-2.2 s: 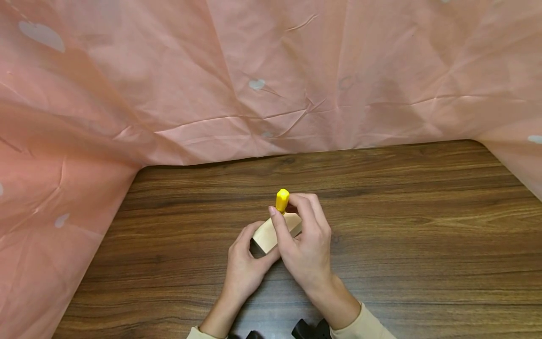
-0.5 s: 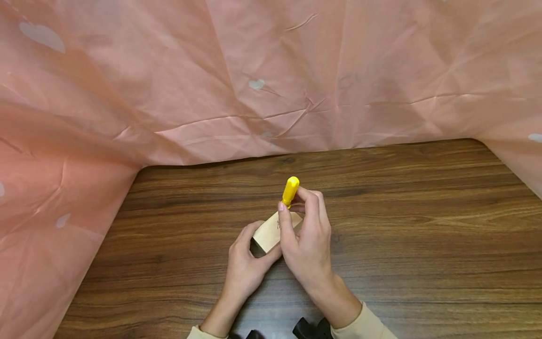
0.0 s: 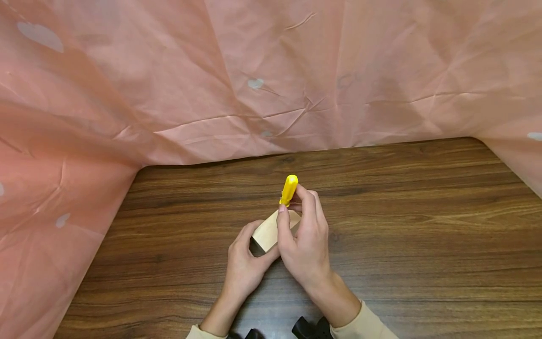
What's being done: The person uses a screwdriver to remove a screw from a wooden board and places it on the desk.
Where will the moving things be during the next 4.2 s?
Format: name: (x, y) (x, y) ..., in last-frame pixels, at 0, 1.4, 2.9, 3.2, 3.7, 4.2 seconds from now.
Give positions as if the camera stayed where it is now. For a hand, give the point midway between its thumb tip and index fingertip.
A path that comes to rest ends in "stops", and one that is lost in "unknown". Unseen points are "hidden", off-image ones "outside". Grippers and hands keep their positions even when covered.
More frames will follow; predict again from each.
yellow-handled screwdriver: (286, 197) (278, 204) (281, 205) stops
right hand: (291, 196) (277, 203) (277, 200) (285, 195) stops

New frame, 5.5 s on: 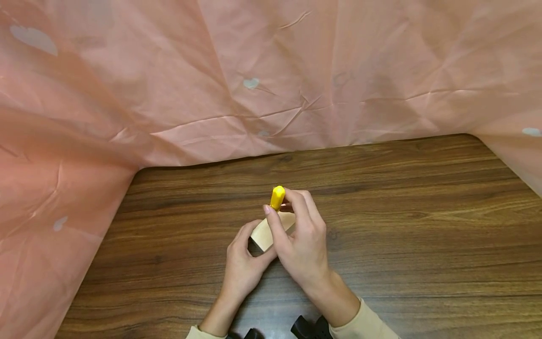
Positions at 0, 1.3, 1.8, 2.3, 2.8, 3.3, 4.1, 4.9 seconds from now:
yellow-handled screwdriver: (276, 202) (280, 199) (278, 205) (279, 202) (280, 200) (279, 199) (392, 213) hidden
right hand: (275, 200) (281, 196) (275, 198) (279, 199) (281, 198) (281, 195) (396, 208) (350, 210)

